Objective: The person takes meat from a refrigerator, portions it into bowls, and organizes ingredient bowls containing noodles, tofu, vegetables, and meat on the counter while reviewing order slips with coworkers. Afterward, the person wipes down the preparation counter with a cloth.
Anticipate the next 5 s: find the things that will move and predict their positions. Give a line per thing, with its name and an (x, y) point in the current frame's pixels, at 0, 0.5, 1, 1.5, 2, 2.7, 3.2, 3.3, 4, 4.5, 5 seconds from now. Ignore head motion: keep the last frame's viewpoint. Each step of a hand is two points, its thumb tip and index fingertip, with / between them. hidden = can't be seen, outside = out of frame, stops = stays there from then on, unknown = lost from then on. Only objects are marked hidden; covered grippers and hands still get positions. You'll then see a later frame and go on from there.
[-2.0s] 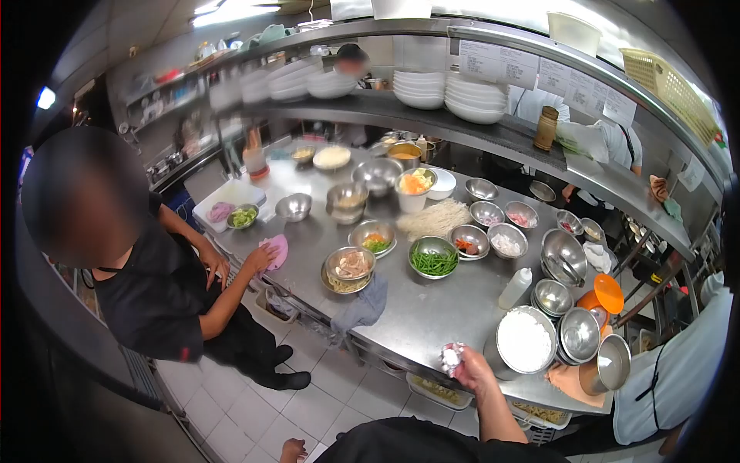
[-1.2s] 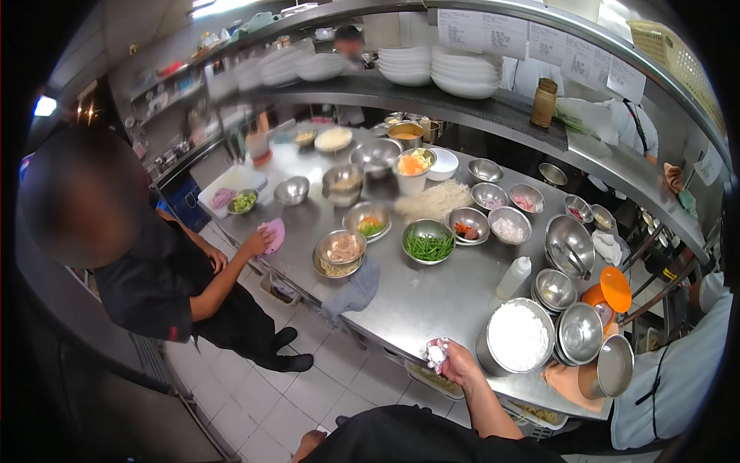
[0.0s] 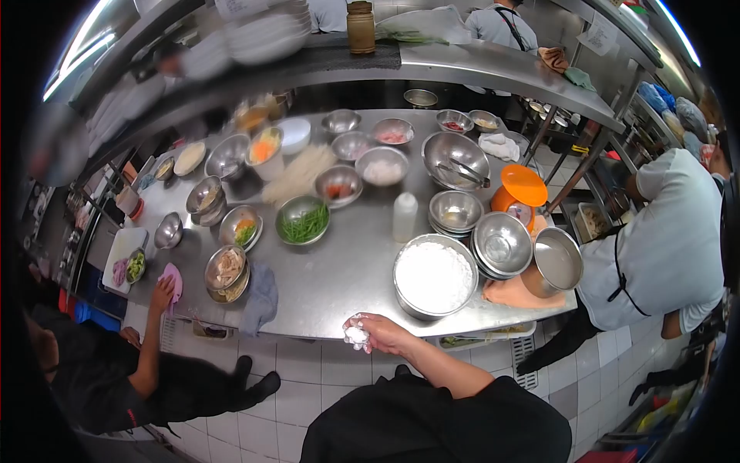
handful of white starch powder: (357, 335) (363, 335) (343, 342) (298, 361) (231, 404) (188, 449) (132, 421) (125, 410) (89, 358) (78, 316) (70, 292)
left hand: (328, 412)/(330, 414) (326, 428)/(328, 431) (333, 447)/(335, 450) (330, 454)/(332, 456) (307, 460)/(313, 462) outside outside outside (105, 399)/(107, 400) (107, 393)/(109, 398) (89, 344)/(90, 348)
right hand: (355, 317)/(346, 323) (360, 318)/(353, 325) (337, 326)/(331, 334) (289, 348)/(286, 355) (220, 393)/(224, 401) (179, 442)/(183, 448) (128, 415)/(130, 421) (121, 403)/(122, 409) (87, 350)/(88, 353) (77, 310)/(77, 313) (69, 287)/(69, 289)

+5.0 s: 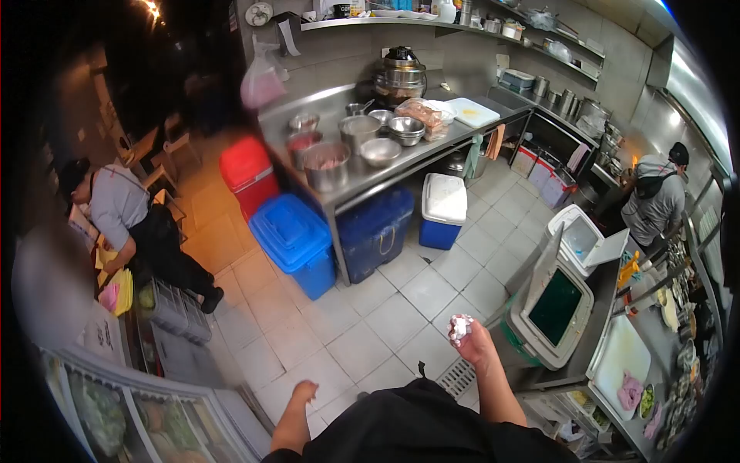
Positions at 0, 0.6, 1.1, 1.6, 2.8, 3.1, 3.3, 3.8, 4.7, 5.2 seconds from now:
handful of white starch powder: (460, 329) (385, 163) hidden hidden hidden hidden hidden hidden hidden hidden
left hand: (319, 382)/(317, 387) (310, 339)/(307, 344) (302, 261)/(301, 267) (329, 239)/(326, 242) (470, 347)/(466, 343) (531, 405)/(527, 402) (545, 430)/(541, 427) (547, 459)/(544, 455) outside outside
right hand: (466, 313)/(456, 316) (387, 154)/(380, 158) (323, 147)/(322, 145) (386, 150)/(389, 148) outside outside outside outside unknown

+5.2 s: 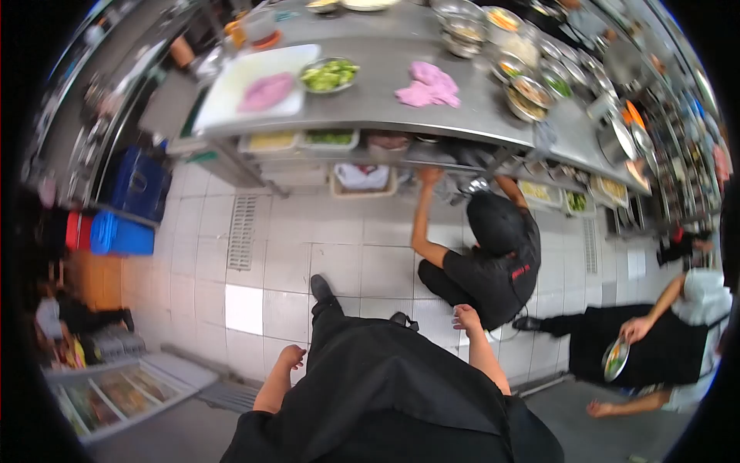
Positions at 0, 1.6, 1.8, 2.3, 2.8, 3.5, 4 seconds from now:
small steel bowl of red meat: (72, 178) (72, 178) (72, 178) (72, 178) (72, 178) (67, 175) (56, 183)
left hand: (308, 350)/(303, 353) (156, 283)/(159, 286) (148, 261)/(151, 265) (104, 232)/(107, 232) (57, 188)/(59, 189) (63, 180)/(64, 183) (53, 192)/(54, 194)
right hand: (455, 306)/(454, 306) (138, 170)/(140, 170) (124, 169)/(126, 170) (130, 150)/(132, 152) (150, 127)/(153, 126) (83, 136)/(84, 133) (58, 187)/(55, 187)

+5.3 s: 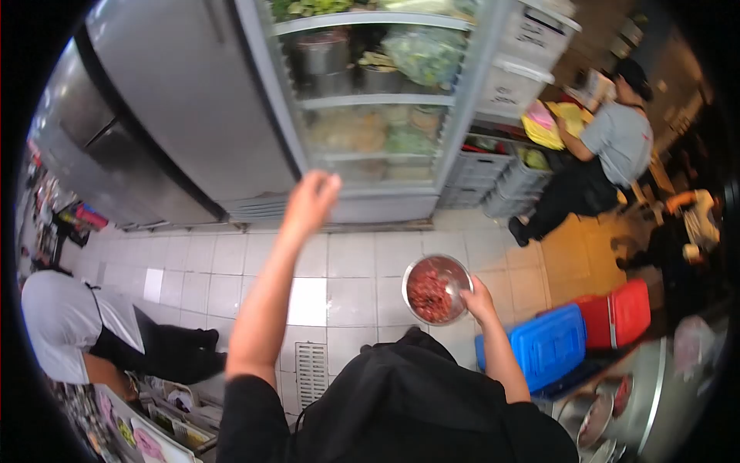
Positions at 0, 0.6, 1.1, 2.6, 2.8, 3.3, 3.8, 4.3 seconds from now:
small steel bowl of red meat: (437, 289) (393, 192) (332, 170) (240, 152) (265, 164) (271, 170) (276, 166) (290, 178)
steel pot of marinated meat: hidden hidden (214, 44) (194, 62) (203, 64) (221, 64) (223, 115) (224, 187)
solid gray refrigerator door: (194, 104) (214, 65) (158, 100) (119, 136) stops
left hand: (335, 175)/(330, 181) (212, 7)/(206, 23) (140, 67)/(139, 68) (220, 162)/(219, 165) (242, 171)/(238, 175) (257, 155)/(261, 154) (269, 150)/(272, 152) (286, 155)/(286, 154)
right hand: (463, 289)/(463, 274) (414, 186)/(413, 182) (349, 160)/(347, 158) (204, 78)/(215, 68) (215, 83)/(229, 72) (224, 95)/(238, 85) (214, 144)/(214, 152) (218, 203)/(210, 222)

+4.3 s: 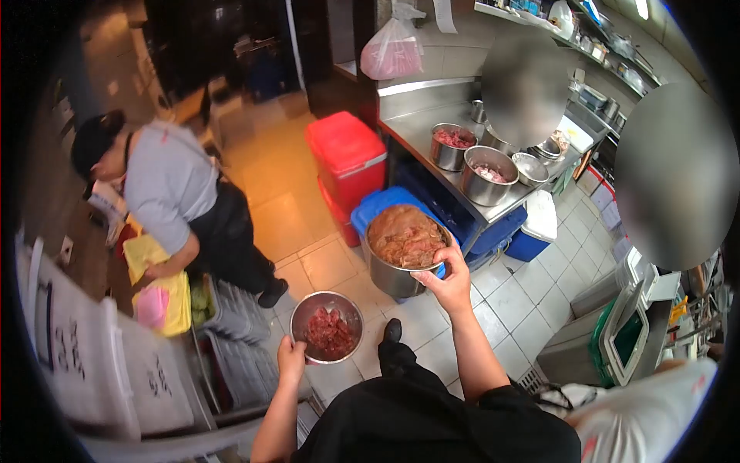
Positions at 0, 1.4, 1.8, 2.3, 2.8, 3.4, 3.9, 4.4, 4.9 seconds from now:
small steel bowl of red meat: (326, 328) (372, 116) (392, 115) (401, 111) (398, 108) (396, 114) (426, 139) (463, 299) (513, 458)
steel pot of marinated meat: (406, 245) (414, 96) (418, 96) (418, 96) (418, 96) (418, 96) (418, 96) hidden hidden
handful of marinated meat: hidden hidden (421, 80) (399, 92) hidden hidden hidden hidden hidden
left hand: (300, 341)/(299, 342) (354, 113)/(355, 114) (375, 110)/(376, 113) (386, 106)/(388, 108) (384, 104)/(385, 105) (382, 109)/(386, 111) (417, 126)/(418, 127) (474, 272)/(476, 279) (542, 443)/(537, 442)
right hand: (416, 269)/(436, 259) (421, 94)/(423, 88) (422, 76)/(425, 75) (411, 89)/(407, 84) (405, 107)/(405, 106) (418, 66)/(423, 67) (419, 132)/(425, 127) (460, 280)/(480, 277) outside

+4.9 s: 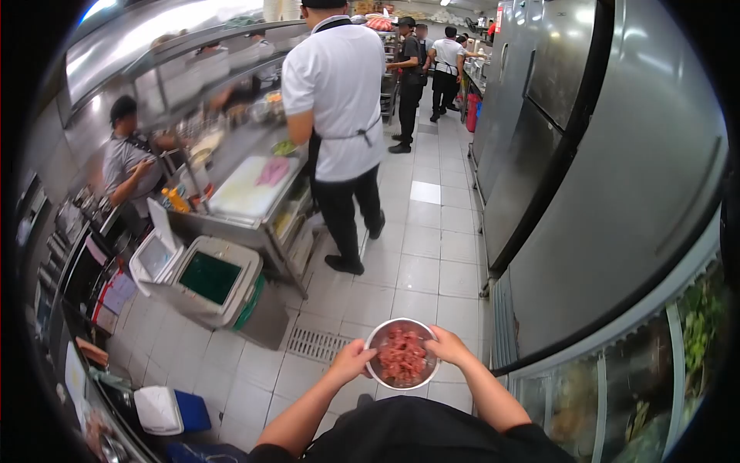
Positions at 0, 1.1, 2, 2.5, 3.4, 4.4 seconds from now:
small steel bowl of red meat: (401, 354) (473, 164) (473, 144) (469, 134) (447, 104) (395, 75)
left hand: (373, 347)/(374, 348) (401, 197)/(398, 202) (438, 144)/(435, 148) (436, 153)/(435, 156) (443, 143)/(443, 148) (437, 120)/(439, 124)
right hand: (427, 341)/(424, 334) (484, 165)/(484, 165) (482, 144)/(481, 144) (476, 134)/(476, 135) (453, 103)/(452, 103) (400, 73)/(398, 73)

